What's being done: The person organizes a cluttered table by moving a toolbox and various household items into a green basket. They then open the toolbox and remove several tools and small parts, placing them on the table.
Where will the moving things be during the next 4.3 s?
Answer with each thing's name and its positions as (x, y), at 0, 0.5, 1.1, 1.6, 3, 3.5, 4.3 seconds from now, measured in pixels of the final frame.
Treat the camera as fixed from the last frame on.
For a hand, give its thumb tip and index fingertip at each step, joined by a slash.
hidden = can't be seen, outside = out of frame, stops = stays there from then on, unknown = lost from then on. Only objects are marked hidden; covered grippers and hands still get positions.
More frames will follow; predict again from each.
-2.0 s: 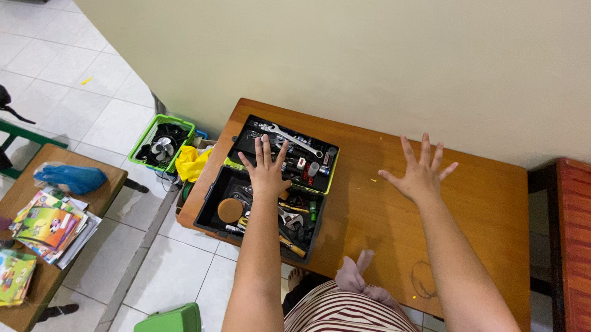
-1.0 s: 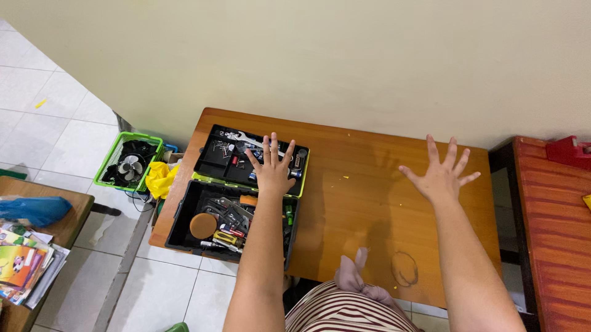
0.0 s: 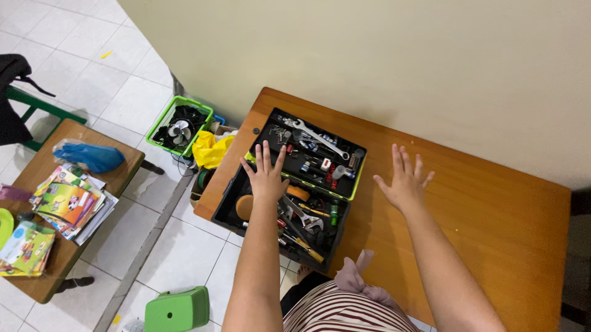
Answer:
translucent plastic tube: (339, 172) (339, 172) (339, 172) (344, 172) (433, 203) (414, 202) (380, 199)
left hand: (289, 182)/(284, 145) (295, 177)/(294, 144) (280, 176)/(277, 144) (280, 180)/(277, 148) (430, 213)/(429, 192) (412, 208)/(407, 191) (375, 198)/(369, 194)
right hand: (373, 179)/(394, 145) (342, 185)/(349, 158) (335, 191)/(339, 166) (340, 191)/(344, 176) (450, 206)/(444, 199) (437, 207)/(426, 201) (437, 219)/(431, 212)

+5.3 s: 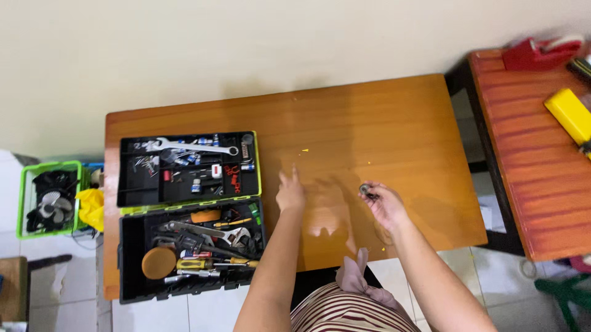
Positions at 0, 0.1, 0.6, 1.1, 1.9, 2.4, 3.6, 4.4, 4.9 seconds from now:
small silver round metal part: (365, 188) (365, 180) (356, 148) (329, 160) (324, 186) hidden hidden (315, 181) (315, 181)
small dark metal socket: (372, 196) (373, 187) (367, 155) (335, 164) (331, 191) (348, 183) hidden (323, 190) (325, 192)
left hand: (302, 192)/(292, 163) (309, 181)/(292, 151) (301, 162)/(284, 126) (323, 162)/(319, 156) (311, 192)/(296, 176) (250, 207)/(226, 186) (233, 220)/(207, 197) (275, 205)/(263, 175) (271, 201)/(258, 174)
right hand: (372, 189)/(368, 184) (373, 179)/(367, 174) (364, 145)/(359, 141) (339, 158)/(330, 149) (327, 182)/(325, 179) (338, 185)/(338, 180) (330, 204)/(317, 181) (330, 217)/(322, 200) (334, 199)/(324, 188)

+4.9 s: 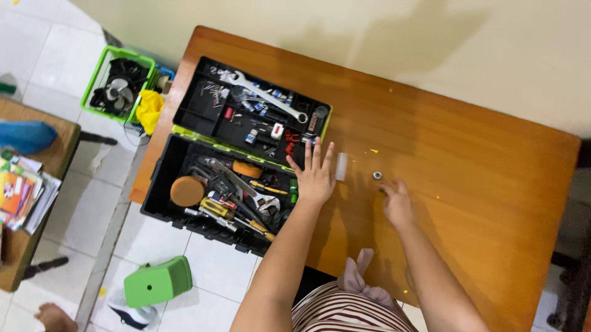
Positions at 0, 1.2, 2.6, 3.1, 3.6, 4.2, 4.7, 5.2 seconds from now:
black and green toolbox: (240, 155) (240, 155) (240, 155) (240, 155) (242, 154) (257, 158) (310, 171) (386, 191)
translucent plastic tube: (342, 166) (342, 166) (353, 167) (263, 158) (456, 213) stops
left hand: (330, 175)/(331, 144) (320, 172)/(312, 141) (263, 168)/(247, 140) (225, 153)/(203, 127) (191, 121)/(159, 112) (205, 131)/(189, 131) (248, 132)/(243, 135) (320, 136)/(309, 140)
right hand: (387, 200)/(382, 186) (384, 194)/(383, 189) (344, 182)/(349, 169) (272, 188)/(271, 169) (318, 163)/(317, 169) (326, 164)/(324, 168) (388, 179)/(386, 186) (479, 212)/(469, 219)

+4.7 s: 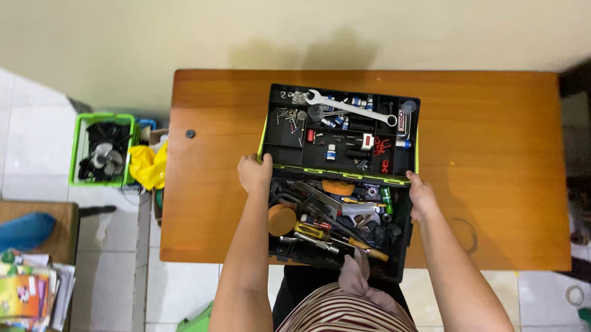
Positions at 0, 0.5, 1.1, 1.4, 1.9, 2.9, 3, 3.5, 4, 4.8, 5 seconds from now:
black and green toolbox: (337, 180) (419, 183) (526, 201) (541, 198) (527, 187) (470, 157) (466, 153) (451, 152) (475, 163) stops
left hand: (266, 155)/(258, 158) (341, 144)/(329, 150) (446, 141)/(426, 146) (459, 139)/(436, 145) (451, 137)/(426, 141) (388, 131)/(366, 136) (382, 133)/(361, 139) (369, 135)/(351, 145) (404, 123)/(368, 117) outside outside
right hand: (409, 171)/(404, 178) (500, 183)/(488, 191) outside/(588, 223) outside outside/(580, 207) (529, 148)/(527, 158) (523, 142)/(521, 153) (505, 134)/(509, 147) outside outside outside

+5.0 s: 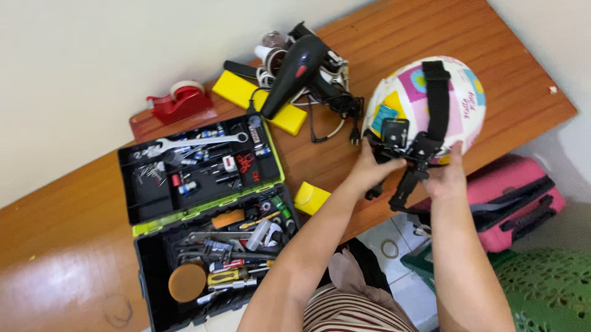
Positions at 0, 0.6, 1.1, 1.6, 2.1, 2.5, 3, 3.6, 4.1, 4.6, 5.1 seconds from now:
Hello Kitty helmet: (427, 109) outside outside outside stops
small yellow box: (311, 198) (311, 198) (311, 198) (311, 198) (311, 198) (311, 198) (311, 198) (272, 164) (269, 160) (314, 145) (477, 164)
black plug adapter: hidden (405, 186) (405, 186) (405, 186) (405, 186) (405, 186) (400, 165) (340, 141) hidden hidden hidden
black hair dryer: (299, 68) (299, 68) (299, 68) (299, 68) (299, 68) (299, 68) (299, 68) (299, 68) (274, 123) (331, 105) (513, 110)
left hand: (404, 163)/(372, 132) (564, 245)/(550, 178) outside outside outside (391, 178)/(372, 146) (344, 216)/(353, 189) (294, 158)/(277, 151) (294, 159)/(278, 159) (328, 144)/(305, 134) (445, 142)/(435, 130)
right hand: (460, 143)/(435, 138) outside outside outside outside (481, 206)/(523, 180) (384, 185)/(390, 165) (338, 144)/(329, 135) (317, 162)/(323, 139) (343, 156)/(352, 139) (456, 169)/(478, 157)

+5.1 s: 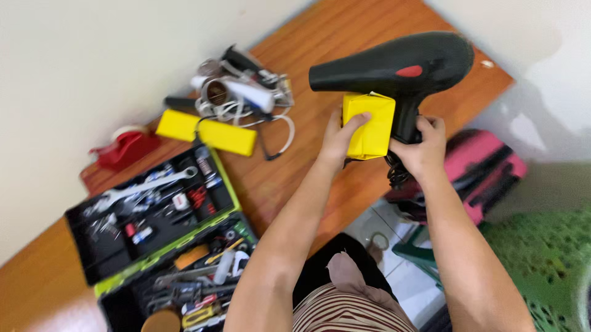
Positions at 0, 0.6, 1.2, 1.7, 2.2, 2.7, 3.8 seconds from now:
small yellow box: (368, 125) outside outside outside outside hidden hidden
black hair dryer: (406, 67) outside outside outside hidden hidden hidden
left hand: (366, 113)/(360, 104) outside outside outside (469, 200)/(470, 162) (263, 160)/(235, 132) (256, 144)/(214, 127)
right hand: (388, 140)/(406, 124) outside outside outside (509, 196)/(549, 162) (337, 132)/(347, 94) (286, 137)/(280, 98)

